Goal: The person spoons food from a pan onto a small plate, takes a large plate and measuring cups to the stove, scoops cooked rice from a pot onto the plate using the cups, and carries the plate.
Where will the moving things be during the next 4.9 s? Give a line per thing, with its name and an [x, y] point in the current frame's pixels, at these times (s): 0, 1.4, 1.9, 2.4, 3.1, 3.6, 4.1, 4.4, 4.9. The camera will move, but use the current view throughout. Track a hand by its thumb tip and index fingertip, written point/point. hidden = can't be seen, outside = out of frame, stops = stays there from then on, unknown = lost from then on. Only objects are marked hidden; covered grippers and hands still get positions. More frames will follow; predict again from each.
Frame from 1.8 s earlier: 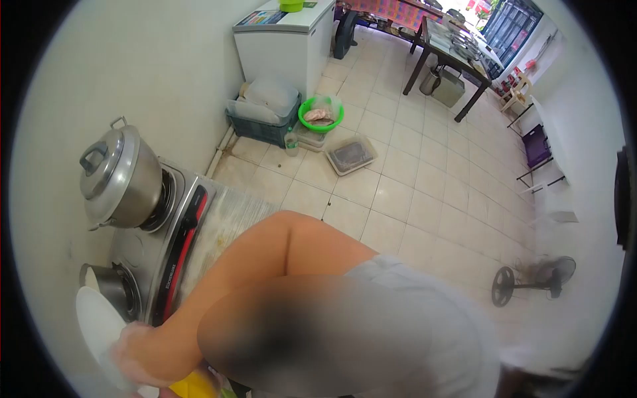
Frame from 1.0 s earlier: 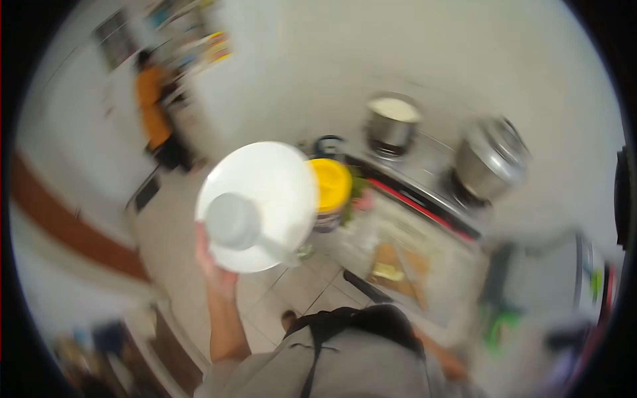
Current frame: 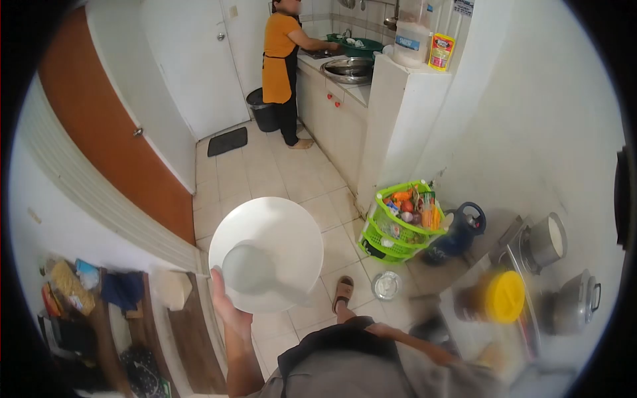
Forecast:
large white plate: [267, 254] [304, 84] [359, 120] [465, 206] [556, 325] [550, 371] [550, 372] [541, 389] outside
larger gray measuring cup: [249, 270] [292, 82] [343, 111] [448, 189] [554, 320] [546, 372] [543, 382] outside hidden
left hand: [212, 270]/[232, 256] [283, 74]/[289, 75] [334, 109]/[346, 106] [433, 183]/[441, 189] [554, 320]/[554, 315] [548, 371]/[551, 359] [541, 390]/[542, 376] unknown
right hand: [361, 331]/[362, 331] [343, 105]/[343, 109] [331, 241]/[332, 247] [357, 359]/[357, 359] outside unknown

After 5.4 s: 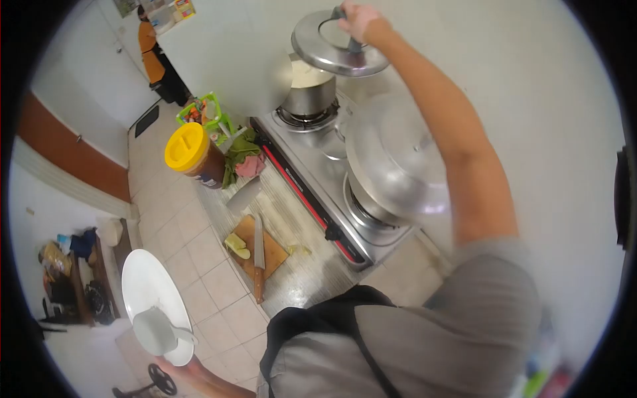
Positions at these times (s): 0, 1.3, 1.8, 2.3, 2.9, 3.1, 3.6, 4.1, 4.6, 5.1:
large white plate: [157, 305] [173, 278] [173, 280] [224, 264] [258, 271] [269, 270] [299, 270] stops
larger gray measuring cup: [155, 330] [164, 310] [164, 312] [212, 288] [251, 287] [261, 282] [293, 281] stops
smaller gray measuring cup: hidden [391, 194] [391, 194] [391, 194] [391, 194] [391, 194] [391, 194] [391, 194] [391, 194] [426, 171]
small steel lid with dark handle: [338, 43] [314, 74] stops
large domed aluminum lid: [400, 157] [423, 121] [424, 143] [409, 159] [406, 164] [406, 164] [406, 164] [421, 163] [435, 109] [416, 106]
left hand: [152, 348]/[150, 332] [178, 327]/[173, 310] [175, 329]/[174, 311] [193, 301]/[201, 282] [221, 294]/[233, 281] [233, 285]/[247, 276] [249, 235]/[250, 229] [439, 144]/[425, 132] [439, 60]/[420, 53] [433, 60]/[406, 56]
right hand: [340, 23]/[346, 15] [447, 92]/[438, 89] [439, 109]/[431, 104] [429, 137]/[421, 132] [340, 242]/[335, 221] [308, 271]/[305, 259] [332, 280]/[328, 270] [342, 288]/[346, 273] [404, 185]/[393, 176] [458, 155]/[450, 154]

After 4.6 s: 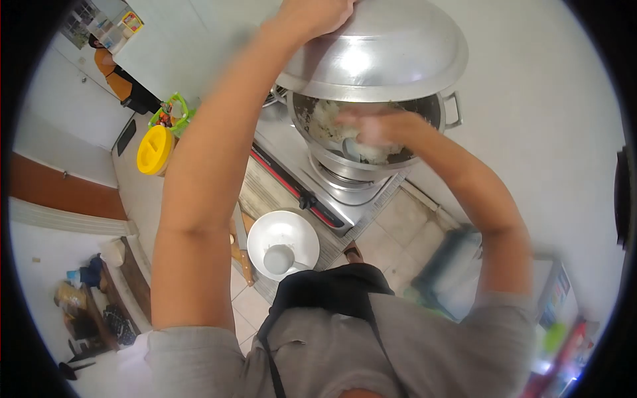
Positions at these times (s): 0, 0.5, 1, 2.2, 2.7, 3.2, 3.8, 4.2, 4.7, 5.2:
large white plate: [284, 245] [284, 245] [284, 245] [284, 245] [282, 245] [284, 246] [264, 242] [245, 225] [226, 219] [228, 212]
larger gray measuring cup: [279, 259] [279, 259] [279, 259] [279, 259] [279, 259] [279, 258] [255, 257] [236, 242] [220, 239] [220, 232]
smaller gray measuring cup: [353, 149] [374, 114] [540, 160] [223, 36] [272, 28] [373, 32] outside outside [243, 35] [243, 51]
small steel lid with dark handle: [252, 49] [252, 49] [252, 49] [251, 49] [293, 11] [384, 78] [401, 77] stops
large domed aluminum lid: [370, 48] [348, 50] [380, 96] [369, 103] stops
left hand: outside outside/[316, 1] [381, 60]/[366, 57] [271, 287]/[270, 288] [259, 272]/[269, 273] [259, 273]/[264, 265] [234, 274]/[240, 264] [211, 258]/[223, 250] [201, 258]/[214, 249] [201, 251]/[213, 240]
right hand: [356, 135]/[344, 128] [406, 90]/[399, 91] [558, 216]/[558, 203] [232, 44]/[246, 38] outside [379, 65]/[396, 63] [409, 9]/[408, 5] outside [256, 30]/[257, 31] [259, 46]/[262, 48]

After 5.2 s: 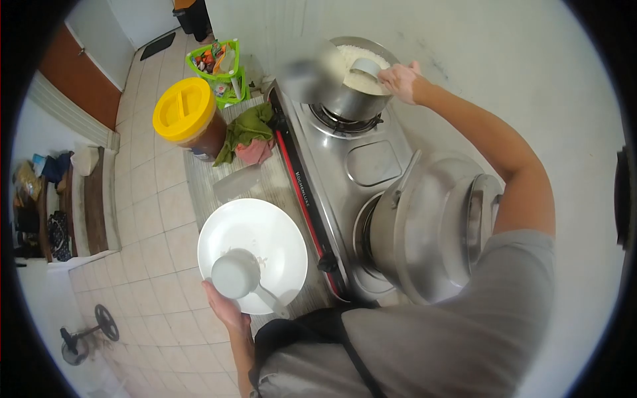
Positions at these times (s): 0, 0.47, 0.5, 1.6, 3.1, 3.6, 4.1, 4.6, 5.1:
large white plate: [253, 256] [253, 254] [252, 254] [251, 250] [239, 233] [237, 300] outside outside outside
larger gray measuring cup: [235, 274] [235, 271] [234, 271] [232, 267] [216, 245] [210, 310] outside outside outside
smaller gray measuring cup: [364, 71] [365, 80] [365, 79] [355, 79] [254, 195] [259, 337] outside outside outside
left hand: [204, 283]/[218, 270] [203, 280]/[218, 267] [202, 280]/[217, 267] [200, 277]/[214, 264] [182, 250]/[199, 227] [174, 307]/[189, 283] outside outside outside
right hand: [386, 81]/[385, 83] [390, 81]/[389, 84] [390, 77]/[388, 80] [378, 77]/[379, 85] [301, 211]/[301, 199] [282, 353]/[272, 353] outside outside outside

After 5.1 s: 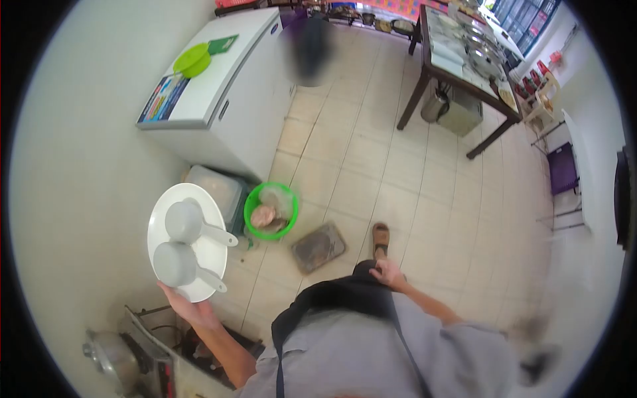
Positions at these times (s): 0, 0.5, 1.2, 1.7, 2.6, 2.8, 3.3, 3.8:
large white plate: [187, 242] [269, 90] [239, 28] [230, 10] [244, 12] [268, 17] [393, 101] [448, 296]
larger gray measuring cup: [175, 264] [255, 101] [235, 28] [230, 7] [251, 10] [280, 16] [413, 102] [473, 285]
smaller gray measuring cup: [185, 221] [268, 73] [235, 24] [225, 9] [234, 13] [255, 18] [375, 103] [435, 309]
white bowl: hidden outside outside outside hidden hidden [272, 14] [249, 240]
left hand: [159, 279]/[167, 258] [239, 105]/[244, 101] unknown
right hand: [372, 270]/[378, 268] [427, 154]/[427, 150] [341, 21]/[340, 21] outside outside outside [258, 22]/[250, 34] [243, 217]/[246, 227]

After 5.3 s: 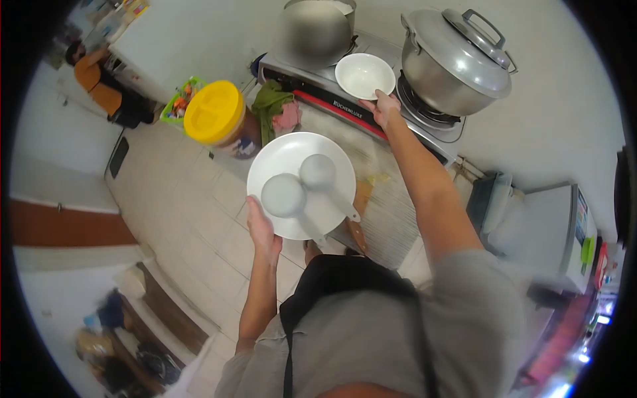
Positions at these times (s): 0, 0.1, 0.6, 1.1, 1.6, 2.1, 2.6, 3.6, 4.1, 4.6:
large white plate: [302, 185] [302, 164] [315, 117] [313, 113] [317, 111] [317, 112] [313, 119] [300, 132] [304, 124] [302, 125]
larger gray measuring cup: [284, 196] [285, 176] [303, 131] [303, 125] [309, 122] [306, 113] [362, 51] [364, 72] stops
smaller gray measuring cup: [317, 172] [320, 157] [336, 114] [334, 106] [298, 141] [378, 132] [381, 103] [376, 55] [364, 65] [364, 65]
small steel lid with dark handle: [478, 38] [478, 38] [478, 38] [478, 38] [478, 38] [478, 38] [478, 38] [478, 38] [470, 31] outside
left hand: [248, 200]/[266, 190] [249, 169]/[267, 164] [271, 110]/[286, 111] [269, 105]/[286, 106] [273, 105]/[288, 109] [274, 104]/[287, 106] [271, 110]/[286, 110] [255, 123]/[273, 124] [256, 114]/[275, 116] [256, 117]/[275, 119]
right hand: [376, 91]/[379, 90] [379, 81]/[383, 84] [344, 147]/[348, 125] [344, 131]/[345, 111] [314, 143]/[328, 137] [317, 137]/[326, 149] [379, 77]/[382, 77] [380, 79]/[383, 78] [471, 4]/[477, 2] outside

